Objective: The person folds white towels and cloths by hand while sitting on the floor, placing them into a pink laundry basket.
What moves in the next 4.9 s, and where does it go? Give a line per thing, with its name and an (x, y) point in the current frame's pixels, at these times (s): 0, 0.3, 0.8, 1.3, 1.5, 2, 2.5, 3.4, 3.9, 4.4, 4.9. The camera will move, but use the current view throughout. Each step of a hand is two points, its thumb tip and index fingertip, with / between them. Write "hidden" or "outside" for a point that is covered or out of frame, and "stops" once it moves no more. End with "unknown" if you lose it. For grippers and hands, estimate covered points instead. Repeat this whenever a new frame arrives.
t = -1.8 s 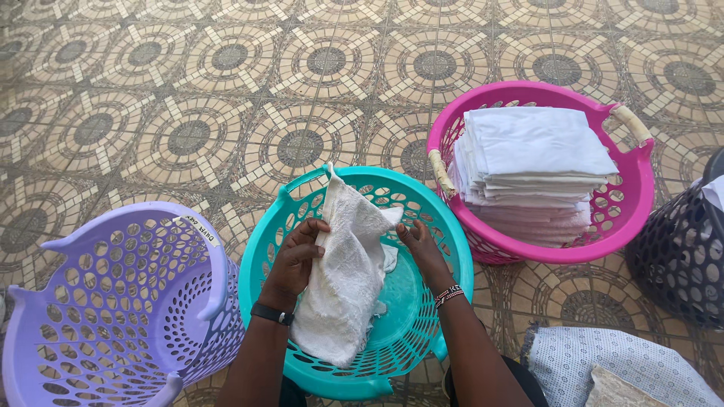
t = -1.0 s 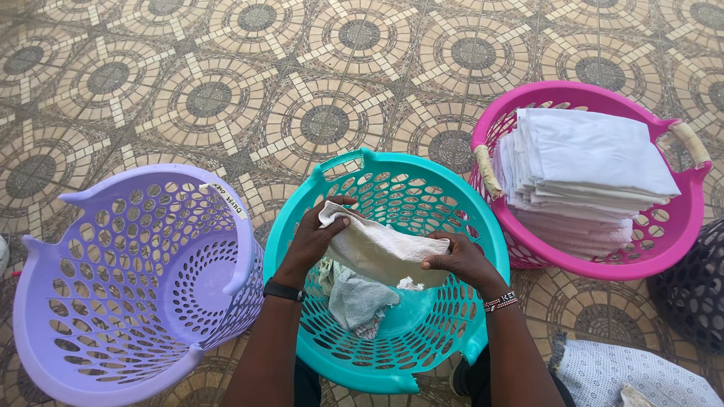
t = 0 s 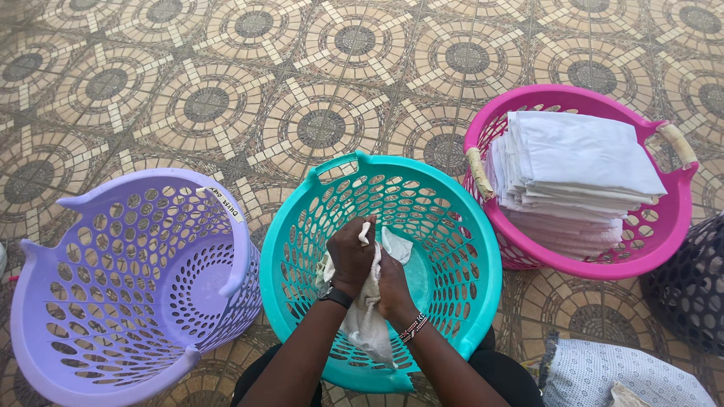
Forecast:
cream towel with a torn hole: (368, 308) (373, 285) (386, 251) (414, 252) (389, 260) (371, 241) (385, 232) (392, 229) (380, 199) (412, 229) (404, 245)
left hand: (379, 226)/(374, 247) (360, 211)/(360, 234) (340, 198)/(343, 219) (358, 231)/(357, 214) (358, 227)/(363, 224) (306, 199)/(305, 193) (339, 236)/(332, 203) (335, 208)/(321, 196) (357, 214)/(352, 195) (403, 269)/(397, 220) (402, 252)/(402, 252)
right hand: (392, 243)/(377, 269) (393, 239)/(390, 270) (433, 234)/(439, 239) (492, 209)/(475, 203) (462, 231)/(452, 218) (446, 225)/(446, 221) (449, 244)/(461, 210) (436, 234)/(442, 223) (482, 218)/(430, 205) (415, 233)/(406, 231) (409, 236)/(409, 236)

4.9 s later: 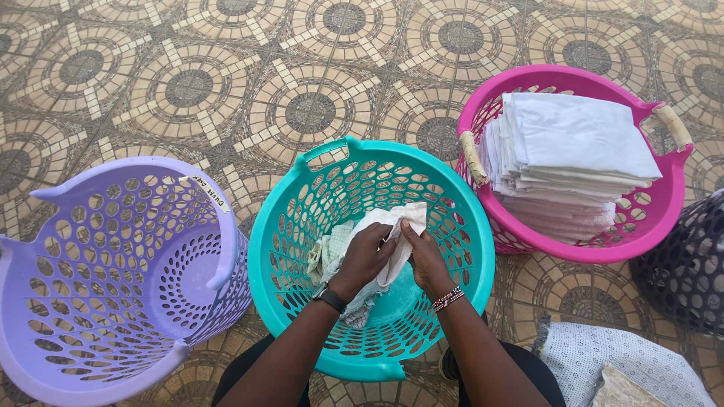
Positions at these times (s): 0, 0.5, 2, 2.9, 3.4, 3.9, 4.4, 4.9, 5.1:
cream towel with a torn hole: (396, 235) (395, 240) (439, 255) (454, 226) (459, 218) outside outside outside outside
left hand: (393, 242)/(394, 242) (383, 231)/(378, 215) (397, 256)/(407, 259) (373, 242)/(376, 241) (365, 206)/(357, 196) (629, 349)/(620, 331) (606, 374)/(611, 367) outside outside
right hand: (401, 226)/(401, 225) (400, 242)/(393, 227) (554, 206)/(492, 186) (530, 201)/(528, 196) (560, 219)/(560, 203) outside outside outside outside

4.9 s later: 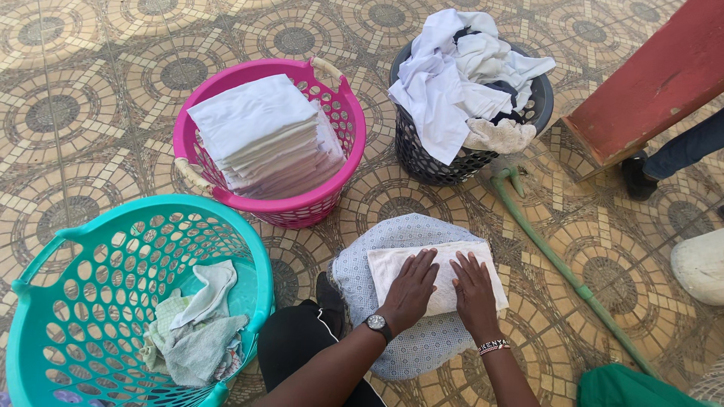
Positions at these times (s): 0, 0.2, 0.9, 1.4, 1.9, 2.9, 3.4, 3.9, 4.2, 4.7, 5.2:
cream towel with a torn hole: (437, 278) (431, 277) (429, 285) (341, 267) stops
small white terry towel: (209, 289) (209, 289) (209, 289) (190, 303) (194, 286) (163, 307) (129, 318) (125, 291) (125, 296) (126, 273) (109, 275)
left hand: (430, 288)/(432, 267) (431, 304)/(423, 272) (378, 283)/(375, 264) (195, 331)/(193, 326) (224, 322)/(222, 319) (62, 319)/(58, 326) (83, 332)/(86, 319) (17, 312)/(33, 297) (23, 312)/(34, 304) (26, 316)/(5, 304) outside
right hand: (457, 284)/(456, 265) (430, 285)/(431, 263) (436, 284)/(469, 260) (124, 302)/(124, 291) (157, 272)/(162, 266) (166, 272)/(151, 282) (148, 273)/(147, 275) (145, 214)/(113, 245) (155, 241)/(149, 243) (166, 250)/(173, 211) (164, 232)/(159, 225)

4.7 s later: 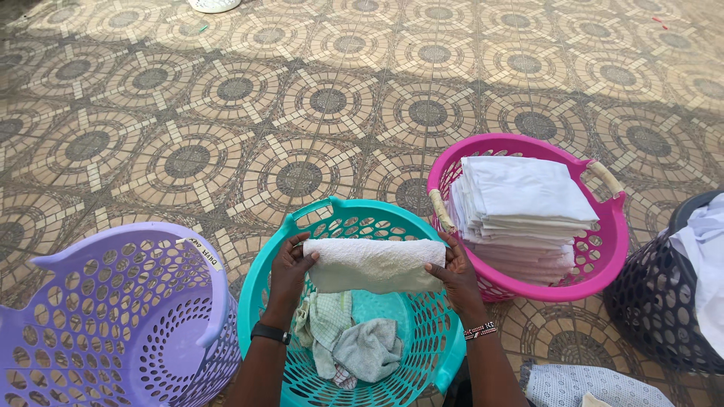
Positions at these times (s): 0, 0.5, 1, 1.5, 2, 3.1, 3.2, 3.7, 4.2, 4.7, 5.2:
small white terry towel: (374, 263) (374, 262) (363, 273) (360, 254) (362, 254) (370, 254) (373, 261) (372, 263) (370, 277) (321, 283) (344, 323)
left hand: (316, 257)/(306, 239) (308, 250)/(310, 250) (288, 246)/(290, 250) (289, 245)/(293, 243) (291, 247)/(296, 246) (315, 258)/(304, 238) (319, 263)/(312, 241) (307, 249)/(313, 254) (300, 247)/(304, 253) (363, 269)/(369, 266) (360, 274)/(357, 268)
right hand: (424, 269)/(441, 239) (436, 256)/(437, 249) (425, 255)/(426, 251) (425, 255)/(436, 254) (432, 253)/(434, 249) (431, 258)/(433, 246) (435, 258)/(438, 245) (437, 257)/(436, 255) (436, 254)/(440, 254) (381, 277)/(356, 272) (396, 269)/(375, 263)

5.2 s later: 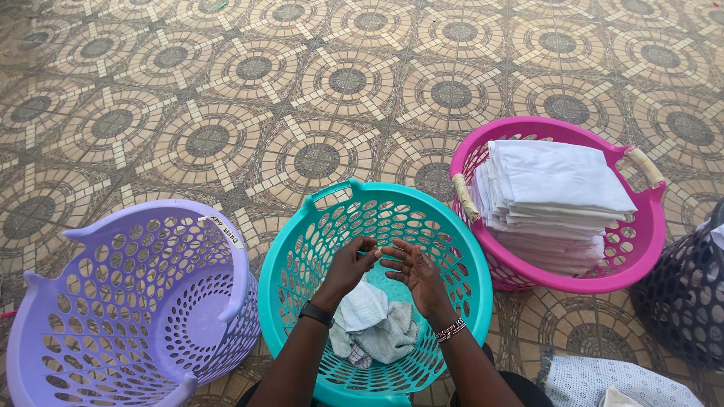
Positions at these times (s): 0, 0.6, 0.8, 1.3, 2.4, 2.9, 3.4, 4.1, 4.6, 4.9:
small white terry towel: (363, 305) (353, 297) (355, 300) (393, 224) (387, 268) (389, 256) (396, 251) (401, 273) (634, 325) outside
left hand: (380, 257)/(377, 251) (358, 299)/(347, 297) (354, 299)/(344, 304) (378, 226)/(367, 215) (336, 239)/(337, 237) (342, 257)/(337, 231) (338, 246)/(337, 248) (336, 241)/(341, 249) (534, 316)/(541, 314) outside
right hand: (419, 254)/(396, 247) (427, 250)/(410, 249) (429, 247)/(413, 247) (419, 258)/(397, 274) (457, 243)/(460, 240) (439, 261)/(445, 235) (462, 243)/(456, 246) (472, 239)/(465, 252) outside outside

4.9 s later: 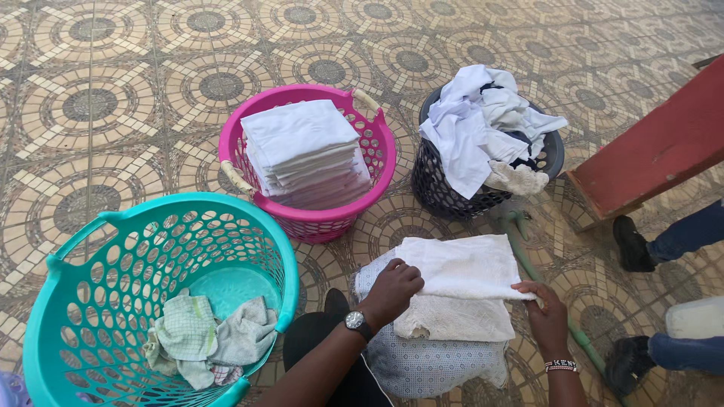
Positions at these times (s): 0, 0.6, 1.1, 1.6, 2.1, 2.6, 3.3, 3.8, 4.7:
small white terry towel: (462, 267) (456, 304) (457, 303) (468, 302) (462, 303) (456, 299) (460, 304) (456, 310) (377, 270)
left hand: (409, 290)/(415, 296) (402, 329)/(406, 329) (417, 298)/(411, 270) (417, 298)/(413, 292) (410, 306)/(399, 285) (404, 309)/(405, 279) (436, 338)/(437, 303) (428, 331)/(411, 296) (197, 289)/(174, 292)
right hand: (524, 303)/(518, 297) (499, 321)/(490, 309) (493, 315)/(496, 307) (512, 302)/(514, 293) (497, 301)/(510, 288) (489, 301)/(498, 290) (474, 305)/(488, 286) (446, 313)/(475, 292) (188, 281)/(191, 271)

